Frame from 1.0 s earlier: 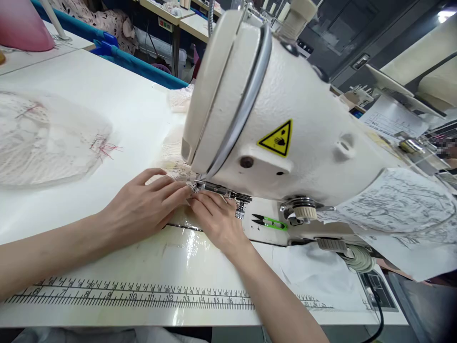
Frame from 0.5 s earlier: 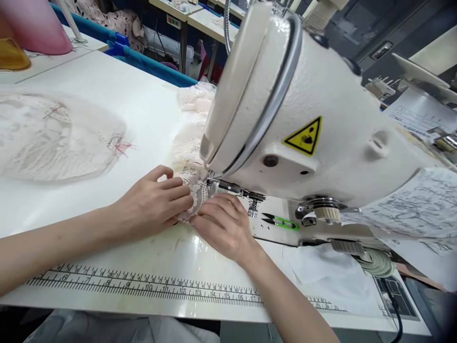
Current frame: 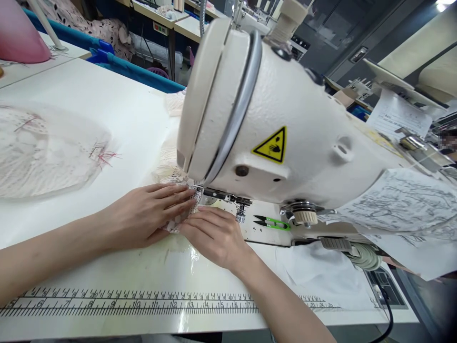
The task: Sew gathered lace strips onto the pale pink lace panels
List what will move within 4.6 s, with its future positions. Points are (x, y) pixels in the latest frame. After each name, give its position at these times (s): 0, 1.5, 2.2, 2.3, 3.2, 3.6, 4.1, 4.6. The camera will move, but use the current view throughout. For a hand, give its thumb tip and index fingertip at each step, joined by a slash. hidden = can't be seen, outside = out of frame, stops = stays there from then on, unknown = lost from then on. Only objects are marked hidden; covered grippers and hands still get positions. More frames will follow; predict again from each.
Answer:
pale pink lace panel: (177, 198) (178, 193) (176, 185) (175, 184) (174, 178) (173, 176) (174, 174) (171, 171)
left hand: (172, 221)/(197, 202) (175, 218)/(197, 198) (178, 215)/(192, 212) (177, 213)/(190, 209) (180, 214)/(197, 200) (181, 212)/(196, 197) (183, 207)/(195, 199) (182, 209)/(195, 194)
right hand: (189, 221)/(181, 230) (201, 212)/(195, 218) (195, 212)/(187, 217) (195, 212)/(187, 215) (197, 213)/(194, 204) (198, 209)/(198, 199) (200, 205)/(200, 196) (195, 209)/(194, 198)

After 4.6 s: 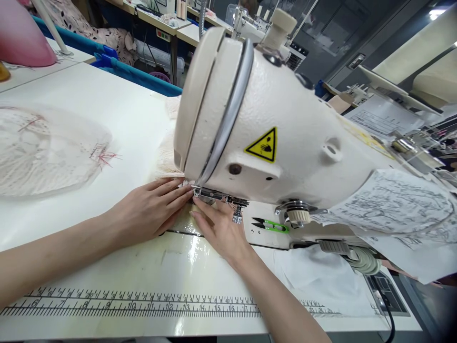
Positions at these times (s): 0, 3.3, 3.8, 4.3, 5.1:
pale pink lace panel: (49, 150) hidden (143, 260) (148, 261) (154, 259)
right hand: (193, 210)/(193, 199) (206, 205)/(204, 191) (210, 200)/(205, 193) (177, 228)/(188, 207) (185, 219)/(197, 235)

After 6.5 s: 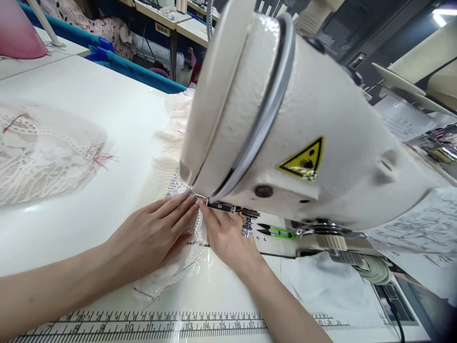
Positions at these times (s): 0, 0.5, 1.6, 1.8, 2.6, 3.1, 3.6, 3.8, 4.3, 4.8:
pale pink lace panel: (176, 252) (174, 252) (172, 221) (175, 222) (184, 217) (182, 212) (183, 211) (182, 210) (180, 208) (179, 205)
right hand: (214, 218)/(201, 206) (214, 216)/(202, 202) (208, 242)/(193, 236) (202, 237)/(196, 237) (195, 244)/(194, 237) (199, 235)/(189, 240) (200, 235)/(191, 232) (203, 233)/(194, 231) (197, 233)/(187, 238) (190, 226)/(183, 234)

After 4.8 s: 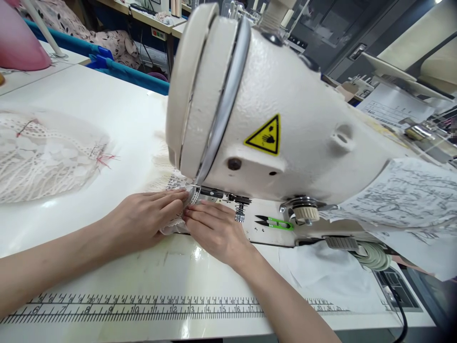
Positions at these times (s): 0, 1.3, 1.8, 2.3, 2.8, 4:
pale pink lace panel: (179, 198) (179, 197) (180, 193) (177, 187) (174, 183) (174, 182)
left hand: (169, 214)/(184, 209) (181, 220)/(198, 201) (169, 217)/(197, 207) (167, 214)/(192, 203) (174, 216)/(192, 201) (179, 214)/(197, 202)
right hand: (189, 217)/(184, 225) (206, 206)/(198, 210) (205, 207)/(193, 207) (196, 212)/(184, 219) (197, 210)/(188, 217) (210, 204)/(201, 203)

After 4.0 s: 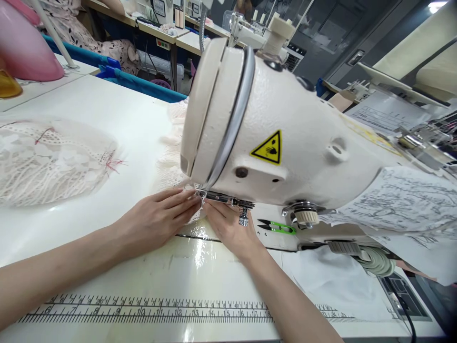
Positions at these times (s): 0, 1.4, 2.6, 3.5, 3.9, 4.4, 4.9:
pale pink lace panel: (179, 186) (179, 183) (177, 183) (176, 180) stops
right hand: (214, 207)/(205, 207) (207, 215)/(191, 215) (206, 220)/(193, 219) (212, 215)/(199, 212) (216, 211)/(204, 208) (219, 209)/(206, 201) (214, 211)/(200, 201)

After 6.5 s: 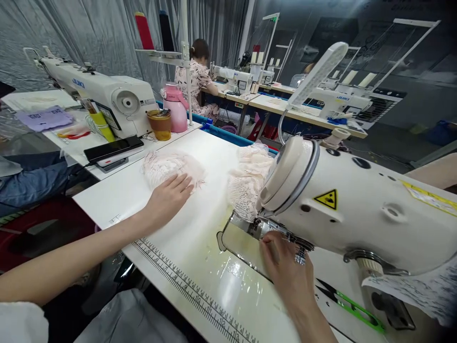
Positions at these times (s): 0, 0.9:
pale pink lace panel: (171, 171) (222, 266)
left hand: (189, 192)/(196, 186) (238, 250)/(251, 237)
right hand: (269, 239)/(266, 243) (260, 251)/(247, 246)

